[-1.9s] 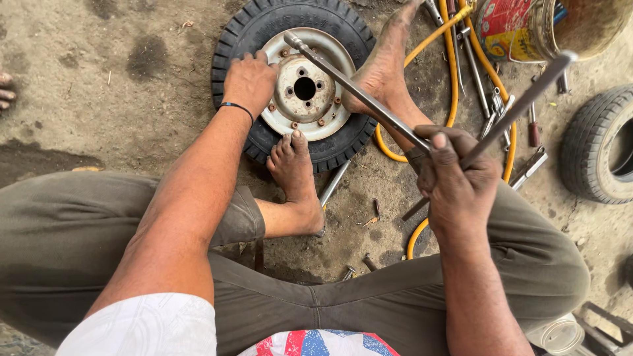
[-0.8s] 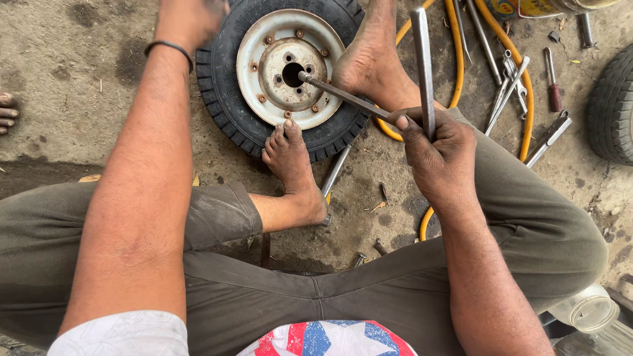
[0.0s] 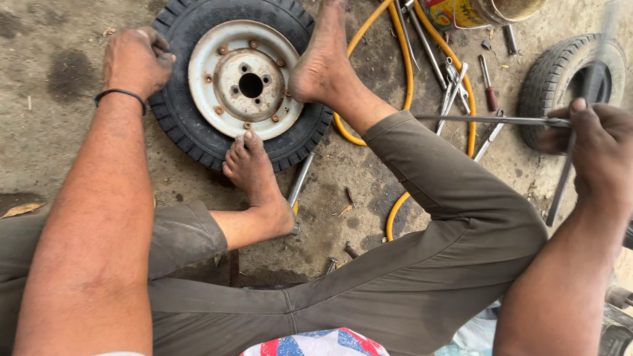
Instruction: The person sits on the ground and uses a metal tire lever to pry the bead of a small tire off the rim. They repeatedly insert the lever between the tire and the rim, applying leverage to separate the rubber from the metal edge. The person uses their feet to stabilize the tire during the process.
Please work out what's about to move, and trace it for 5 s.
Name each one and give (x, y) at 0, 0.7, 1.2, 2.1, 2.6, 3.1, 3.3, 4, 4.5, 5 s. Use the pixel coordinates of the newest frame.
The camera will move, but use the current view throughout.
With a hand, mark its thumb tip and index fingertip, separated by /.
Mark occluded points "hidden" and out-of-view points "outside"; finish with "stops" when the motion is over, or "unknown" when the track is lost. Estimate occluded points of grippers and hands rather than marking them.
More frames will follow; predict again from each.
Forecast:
long T-handle socket wrench: (524, 121) (367, 150) (367, 150) (367, 150) (367, 150) (367, 150) (367, 150) hidden hidden hidden
short-handled steel socket wrench: hidden hidden hidden (261, 79) (212, 88) (215, 55) (242, 66) (203, 81) (202, 67) (204, 52)
left hand: (167, 58)/(163, 50) (174, 50)/(119, 23) (175, 48)/(127, 21) (151, 59)/(134, 47) (134, 52)/(117, 44) (184, 35)/(166, 37) (257, 78)/(213, 46) (205, 60)/(130, 5) (223, 51)/(199, 36) (221, 58)/(194, 21)

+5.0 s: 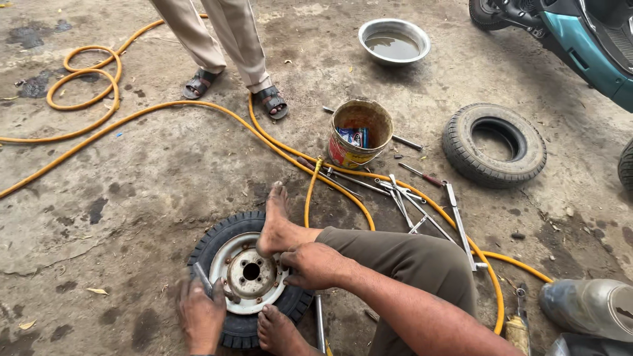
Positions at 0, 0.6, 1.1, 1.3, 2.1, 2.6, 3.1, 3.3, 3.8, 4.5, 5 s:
short-handled steel socket wrench: (210, 284) (203, 299) (216, 299) (197, 300) (211, 297) (228, 299) (214, 301) (220, 298) (215, 306) (218, 306) (203, 301)
left hand: (220, 281)/(199, 271) (207, 279)/(174, 284) (230, 280)/(216, 285) (202, 288)/(173, 282) (210, 299)/(200, 261) (234, 285)/(223, 280) (219, 285)/(191, 257) (226, 295)/(220, 269) (202, 287)/(168, 265) (222, 284)/(208, 296) (207, 289)/(185, 285)
right hand: (289, 284)/(289, 269) (295, 290)/(297, 275) (295, 290)/(298, 275) (295, 291)/(296, 278) (292, 296)/(294, 280) (293, 298)/(296, 282) (295, 300)/(296, 284) (296, 302)/(296, 286) stops

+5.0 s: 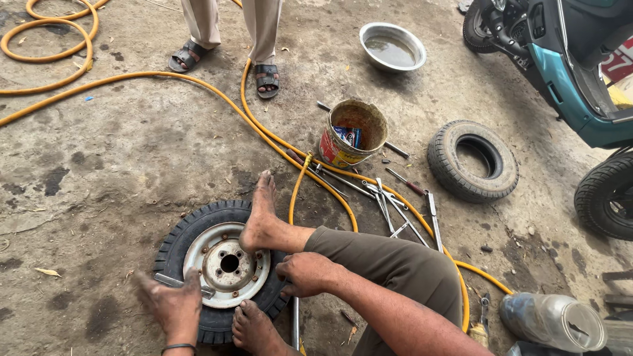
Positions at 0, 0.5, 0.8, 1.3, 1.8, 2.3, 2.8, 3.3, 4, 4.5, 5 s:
short-handled steel socket wrench: (186, 286) (203, 267) (198, 265) (191, 294) (197, 288) (173, 287) (148, 277) hidden hidden (166, 325) (202, 325)
left hand: (191, 274)/(168, 268) (211, 276)/(199, 269) (204, 270)/(196, 261) (189, 250)/(190, 245) (222, 272)/(224, 258) (116, 258)/(118, 255) (150, 261)/(150, 264) (170, 294)/(153, 289) (196, 301)/(170, 293) (98, 310)/(122, 307) (155, 295)/(147, 295)
right hand: (286, 298)/(287, 281) (281, 294)/(281, 275) (213, 267)/(200, 241) (194, 310)/(208, 295) (173, 299)/(174, 300) (193, 311)/(183, 307) (153, 310)/(158, 301) (180, 321)/(178, 302) (177, 323)/(177, 304) (184, 313)/(185, 307) (215, 322)/(217, 313)

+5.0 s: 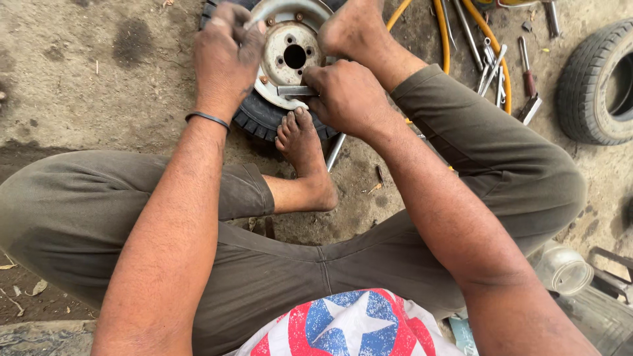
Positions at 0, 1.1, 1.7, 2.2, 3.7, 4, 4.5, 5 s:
short-handled steel socket wrench: (299, 91) (349, 84) (326, 70) (298, 54) (320, 75) (312, 64) (327, 87) (309, 56)
left hand: (260, 23)/(248, 18) (367, 81)/(352, 50) (334, 65)/(311, 40) (305, 72)/(291, 29) (344, 62)/(318, 34) (313, 81)/(315, 46) (323, 64)/outside (315, 73)/(314, 42)
right hand: (312, 96)/(318, 87) (387, 119)/(391, 76) (380, 132)/(385, 98) (376, 136)/(382, 105) (372, 137)/(377, 104) (372, 136)/(378, 104) (370, 134)/(376, 99) (368, 134)/(376, 107)

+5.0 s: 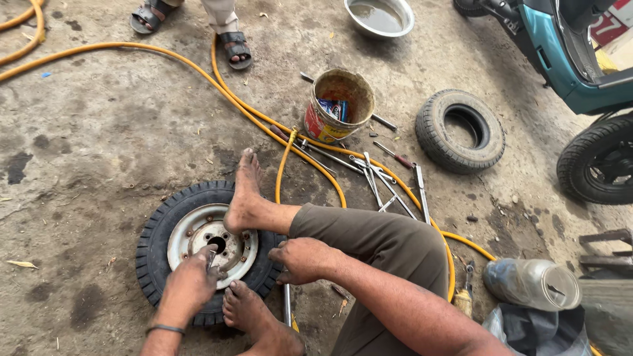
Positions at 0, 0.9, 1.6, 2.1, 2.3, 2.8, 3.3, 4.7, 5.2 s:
short-handled steel socket wrench: (211, 259) (227, 275) (218, 259) (206, 272) (204, 271) (231, 262) (225, 293) (209, 249) (218, 263)
left hand: (221, 268)/(211, 248) (229, 261)/(214, 262) (215, 255)/(209, 247) (179, 241)/(183, 247) (188, 244)/(189, 249) (258, 217)/(252, 216) (172, 248)/(173, 246) (210, 240)/(205, 239) (216, 229)/(209, 235)
right hand: (282, 286)/(279, 261) (283, 288)/(276, 260) (216, 238)/(221, 242) (217, 280)/(234, 265) (225, 303)/(217, 281) (210, 258)/(218, 250) (237, 298)/(218, 277) (208, 281)/(198, 269) (223, 274)/(228, 257)

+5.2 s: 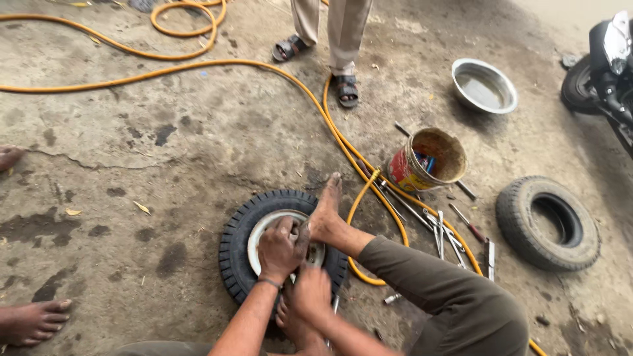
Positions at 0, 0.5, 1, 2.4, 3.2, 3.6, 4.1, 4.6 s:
short-handled steel socket wrench: (297, 259) (312, 260) (291, 251) (290, 246) (301, 275) (280, 256) (284, 239) (287, 268)
left hand: (310, 227)/(301, 231) (337, 237)/(332, 225) (290, 243)/(284, 238) (297, 237)/(291, 242) (332, 233)/(332, 231) (282, 235)/(278, 238) (286, 226)/(283, 231) (319, 232)/(316, 230)
right hand: (294, 273)/(301, 260) (306, 256)/(320, 240) (289, 249)/(293, 242) (293, 274)/(299, 265) (290, 284)/(302, 269) (284, 281)/(286, 277) (288, 271)/(294, 264) (277, 276)/(278, 278)

